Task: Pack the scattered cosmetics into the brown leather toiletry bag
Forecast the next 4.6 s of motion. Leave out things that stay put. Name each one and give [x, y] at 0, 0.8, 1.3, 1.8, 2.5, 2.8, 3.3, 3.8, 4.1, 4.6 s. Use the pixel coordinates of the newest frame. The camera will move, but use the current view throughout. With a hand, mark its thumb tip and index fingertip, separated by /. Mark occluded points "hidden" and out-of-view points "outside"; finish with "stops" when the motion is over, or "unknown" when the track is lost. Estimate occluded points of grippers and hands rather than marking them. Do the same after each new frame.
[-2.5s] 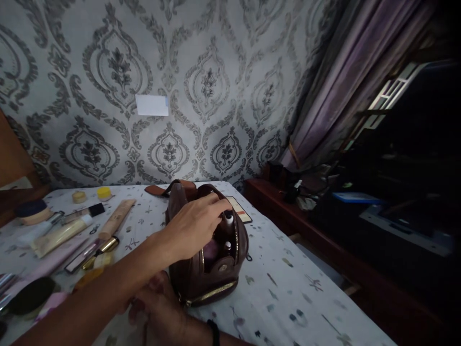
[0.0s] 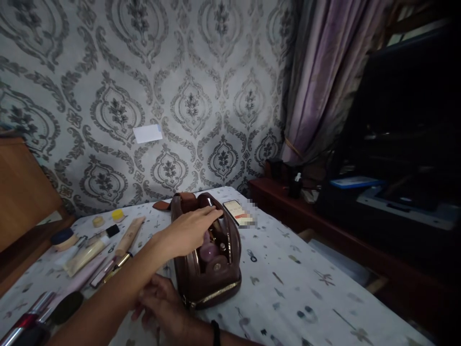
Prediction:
pink lip gloss tube: [103, 272] [103, 272] [103, 272] [103, 272] [103, 272] [103, 272] [104, 273] [105, 274] [105, 274] [120, 283]
left hand: [199, 229]/[222, 214] [204, 221]/[220, 211] [205, 219]/[218, 209] [139, 260]/[153, 254] [96, 252]/[94, 246] [105, 252]/[107, 240] [115, 247]/[119, 242] [107, 276]/[117, 259] [105, 279]/[111, 265] [119, 274]/[125, 265]
right hand: [133, 294]/[133, 289] [135, 293]/[133, 291] [134, 292]/[134, 291] [133, 291]/[133, 294] [116, 300]/[121, 301] [118, 307]/[116, 310] [120, 305]/[118, 310] [121, 304]/[118, 308] [120, 304]/[119, 307] [115, 293]/[117, 286]

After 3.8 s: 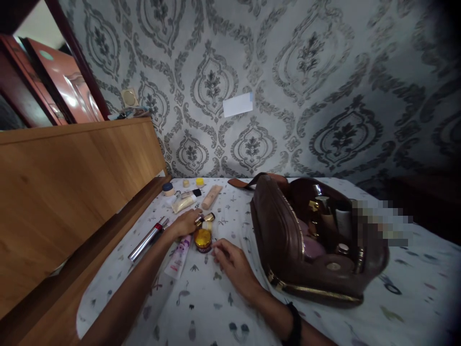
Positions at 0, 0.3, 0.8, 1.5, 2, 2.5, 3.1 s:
pink lip gloss tube: [196, 222] [196, 223] [216, 233] [216, 235] [217, 237] [220, 240] [220, 235]
left hand: [198, 225]/[203, 216] [197, 226]/[200, 218] [219, 227]/[218, 222] [210, 225]/[212, 223] [210, 226]/[212, 221] [214, 236]/[212, 223] [215, 234]/[208, 219]
right hand: [214, 249]/[211, 250] [214, 249]/[211, 250] [215, 239]/[211, 235] [214, 242]/[216, 244] [217, 241]/[216, 251] [216, 244]/[219, 246] [220, 242]/[220, 237]

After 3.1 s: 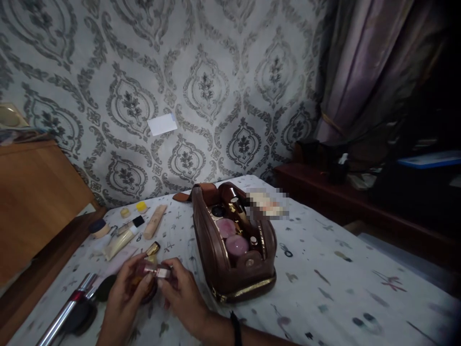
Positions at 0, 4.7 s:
left hand: [150, 274]/[144, 255] [225, 202]/[229, 203]

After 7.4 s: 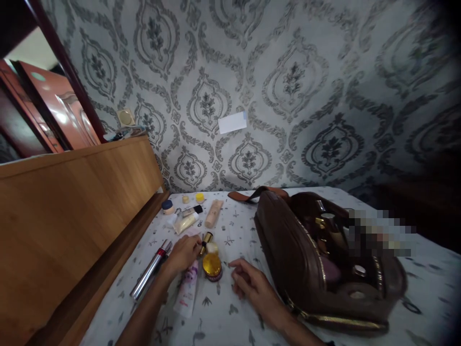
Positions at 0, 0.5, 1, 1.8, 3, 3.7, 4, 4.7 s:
gold and black lipstick tubes: [206, 240] [205, 241] [205, 241] [205, 241] [208, 242] [206, 239] [204, 241] [204, 253]
left hand: [198, 244]/[200, 245] [183, 227]/[190, 219] [188, 241]/[185, 234] [183, 264]/[189, 265] [211, 255]/[213, 245] [207, 249]/[207, 249] [201, 253]/[203, 248] [205, 243]/[205, 242]

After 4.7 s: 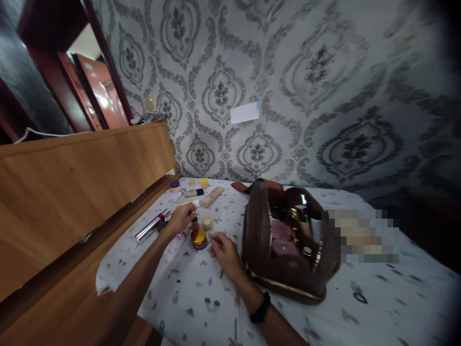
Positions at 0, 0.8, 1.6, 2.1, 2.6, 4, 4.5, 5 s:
gold and black lipstick tubes: [194, 221] [211, 224] [214, 235] stops
left hand: [195, 213]/[196, 213] [211, 217]/[214, 215] [210, 224]/[214, 225] [209, 224]/[212, 226] [203, 218]/[205, 224] [207, 221]/[207, 228] [206, 222]/[205, 225] [205, 221]/[208, 219]

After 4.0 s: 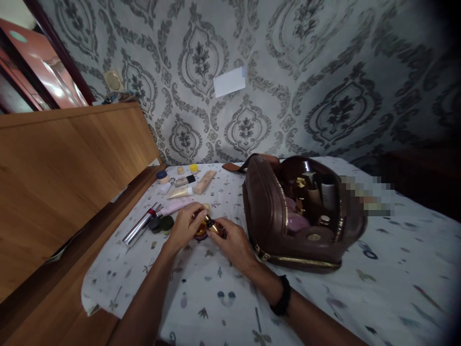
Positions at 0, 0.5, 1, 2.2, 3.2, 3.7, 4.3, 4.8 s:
left hand: [206, 209]/[207, 216] [206, 209]/[204, 213] [204, 209]/[207, 207] [205, 209]/[204, 209] [205, 210]/[204, 213] [205, 210]/[205, 211] [206, 211]/[204, 216] [205, 208]/[201, 215]

